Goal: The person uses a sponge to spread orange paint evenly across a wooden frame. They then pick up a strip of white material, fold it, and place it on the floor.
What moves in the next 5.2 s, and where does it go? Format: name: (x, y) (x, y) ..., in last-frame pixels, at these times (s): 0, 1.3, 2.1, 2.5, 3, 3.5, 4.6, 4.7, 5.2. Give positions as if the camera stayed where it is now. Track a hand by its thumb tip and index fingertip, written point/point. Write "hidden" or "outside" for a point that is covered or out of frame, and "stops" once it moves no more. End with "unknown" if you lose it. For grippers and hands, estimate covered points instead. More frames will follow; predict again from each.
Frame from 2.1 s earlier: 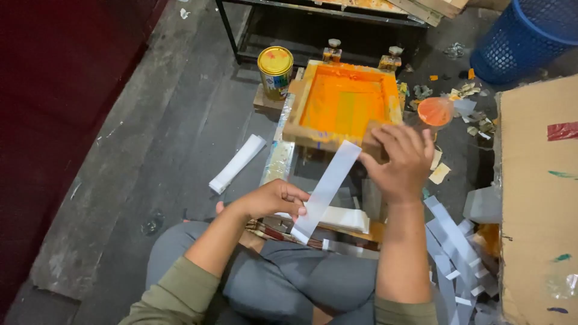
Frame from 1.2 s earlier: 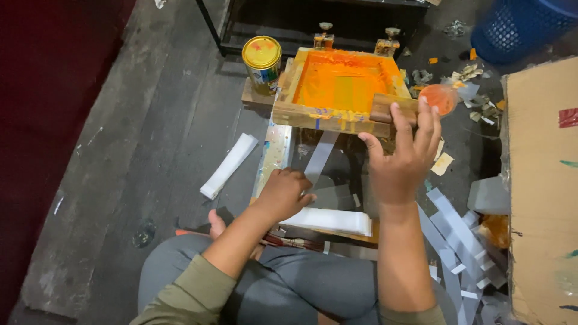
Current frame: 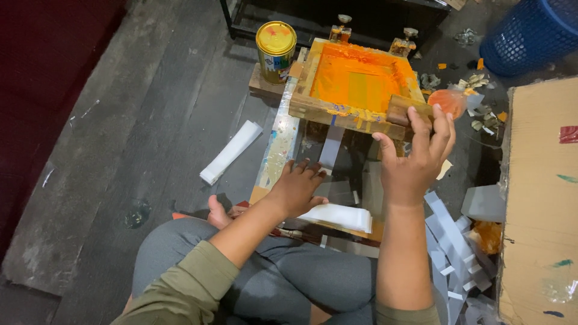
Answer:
translucent white strip: (332, 142) (327, 159) (327, 159) hidden hidden hidden hidden hidden hidden
wooden squeegee: (410, 112) (404, 120) (381, 152) (364, 166) (360, 169) (368, 169) (340, 140) (337, 144) (331, 156)
wooden printing screen frame with orange paint: (356, 87) (356, 90) (352, 104) (349, 113) (348, 114) (346, 115) (343, 111) stops
left hand: (328, 200)/(323, 175) (323, 161)/(306, 125) (311, 159)/(321, 133) (306, 173)/(316, 152) (306, 177)/(316, 153) (304, 194)/(309, 158) (297, 188)/(293, 151) (297, 193)/(292, 158) (295, 192)/(291, 157)
right hand: (376, 130)/(412, 110) (369, 136)/(404, 115) (358, 170)/(375, 134) (347, 185)/(356, 149) (346, 190)/(348, 150) (370, 179)/(363, 164) (340, 149)/(331, 128) (336, 153)/(329, 133) (339, 163)/(318, 153)

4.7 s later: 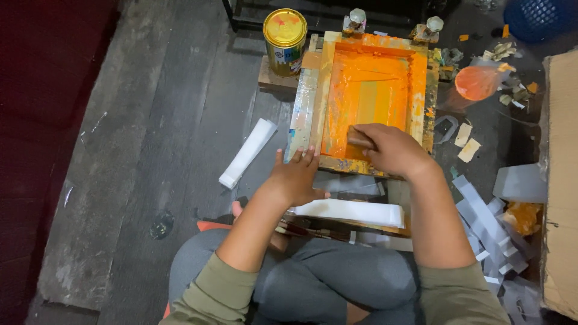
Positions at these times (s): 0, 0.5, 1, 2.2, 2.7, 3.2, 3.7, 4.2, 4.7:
wooden squeegee: (368, 139) (363, 153) (367, 119) (364, 134) (365, 130) (359, 153) (363, 122) (360, 137) (360, 134)
left hand: (328, 194)/(317, 156) (326, 193)/(316, 155) (331, 169)/(319, 131) (324, 186)/(317, 145) (325, 181)/(318, 142) (322, 186)/(318, 156) (325, 175)/(320, 135) (324, 178)/(319, 144) (326, 175)/(321, 138)
right hand: (368, 149)/(356, 127) (373, 161)/(347, 150) (370, 133)/(360, 111) (375, 144)/(356, 132) (371, 142)/(359, 119) (371, 159)/(350, 150) (373, 129)/(360, 112) (369, 145)/(356, 129) (369, 141)/(357, 135)

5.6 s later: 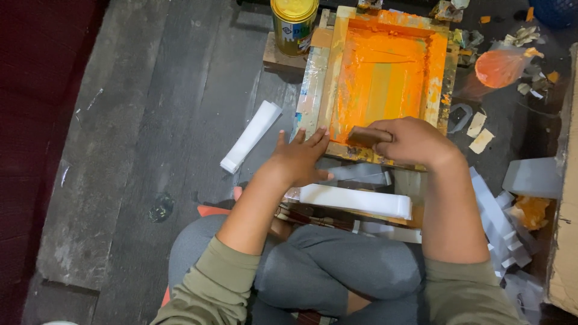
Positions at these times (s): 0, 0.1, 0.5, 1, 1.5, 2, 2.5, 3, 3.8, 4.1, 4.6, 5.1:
wooden squeegee: (371, 136) (371, 131) (376, 114) (368, 144) (378, 107) (372, 127) (368, 140) (374, 123) (376, 115) (370, 136) (376, 109) (369, 141)
left hand: (332, 175)/(328, 137) (332, 171)/(329, 131) (335, 159)/(330, 122) (334, 150)/(328, 137) (336, 156)/(330, 118) (334, 152)/(329, 136) (331, 153)/(326, 141) (333, 154)/(328, 136) (331, 156)/(327, 129) (330, 157)/(326, 135) (332, 157)/(326, 120) (331, 177)/(326, 137)
right hand: (381, 144)/(367, 132) (381, 140)/(365, 129) (379, 128)/(372, 101) (380, 155)/(361, 139) (387, 120)/(377, 96) (379, 137)/(367, 117) (379, 149)/(364, 138) (383, 131)/(373, 130) (384, 125)/(374, 108) (380, 145)/(364, 136) (383, 121)/(376, 96) (379, 153)/(364, 140)

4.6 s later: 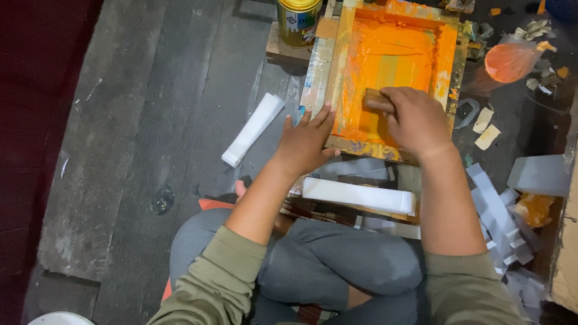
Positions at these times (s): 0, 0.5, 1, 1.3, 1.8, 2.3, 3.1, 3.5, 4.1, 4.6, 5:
wooden squeegee: (383, 103) (375, 137) (383, 101) (376, 133) (382, 97) (373, 140) (378, 115) (376, 124) (377, 125) (384, 97) (387, 147)
left hand: (337, 153)/(331, 114) (335, 173)/(331, 131) (341, 162)/(334, 115) (339, 177)/(332, 131) (343, 151)/(336, 107) (335, 172)/(333, 127) (336, 167)/(333, 122) (338, 173)/(330, 132) (342, 167)/(330, 123) (343, 152)/(333, 107) (338, 170)/(332, 128)
right hand: (390, 115)/(383, 90) (386, 148)/(370, 135) (391, 115)/(383, 89) (388, 144)/(370, 126) (390, 109)/(384, 83) (383, 154)/(367, 133) (388, 125)/(374, 106) (393, 133)/(367, 119) (379, 136)/(370, 113) (389, 111)/(381, 85) (392, 159)/(382, 138)

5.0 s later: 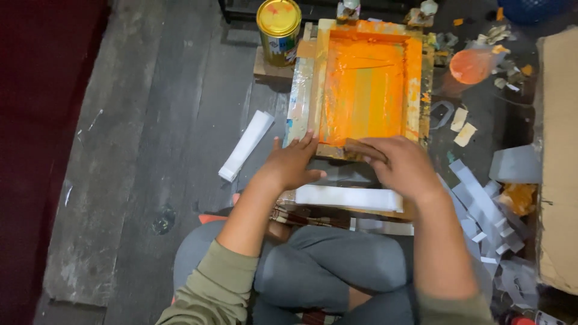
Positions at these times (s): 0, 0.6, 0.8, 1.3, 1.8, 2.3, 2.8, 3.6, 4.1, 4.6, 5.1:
wooden squeegee: (366, 151) (414, 133) (404, 138) (403, 144) (414, 139) (436, 114) stops
wooden printing screen frame with orange paint: (368, 88) (370, 93) (370, 93) (369, 96) (375, 94) (381, 82) stops
left hand: (324, 175)/(316, 138) (313, 176)/(301, 147) (326, 166)/(309, 145) (329, 162)/(307, 145) (311, 163)/(308, 142) (355, 186)/(351, 161) (365, 199)/(358, 169) (360, 195)/(352, 175) (363, 197)/(354, 174) (364, 196)/(351, 181) (355, 192)/(349, 177)
right hand: (371, 160)/(361, 143) (422, 150)/(415, 127) (412, 153)/(405, 132) (384, 170)/(398, 127) (387, 165)/(401, 135) (399, 142)/(422, 127) stops

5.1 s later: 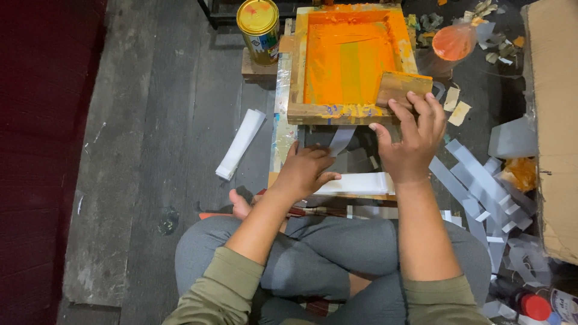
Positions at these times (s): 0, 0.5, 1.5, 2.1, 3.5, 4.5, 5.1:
translucent white strip: (342, 138) (358, 152) (338, 148) (353, 141) (359, 157) (327, 136) (313, 124)
wooden squeegee: (404, 90) (401, 94) (391, 115) (385, 122) stops
wooden printing screen frame with orange paint: (350, 65) (348, 67) (347, 79) stops
left hand: (339, 175)/(334, 162) (329, 164)/(331, 163) (294, 136)/(296, 131) (327, 148)/(326, 147) (335, 161)/(335, 163) (275, 131)/(280, 130) (266, 128)/(265, 124)
right hand: (372, 121)/(392, 104) (368, 123)/(390, 104) (356, 142)/(355, 123) (316, 162)/(326, 134) (342, 152)/(318, 142) (363, 139)/(344, 135) (355, 125)/(347, 121)

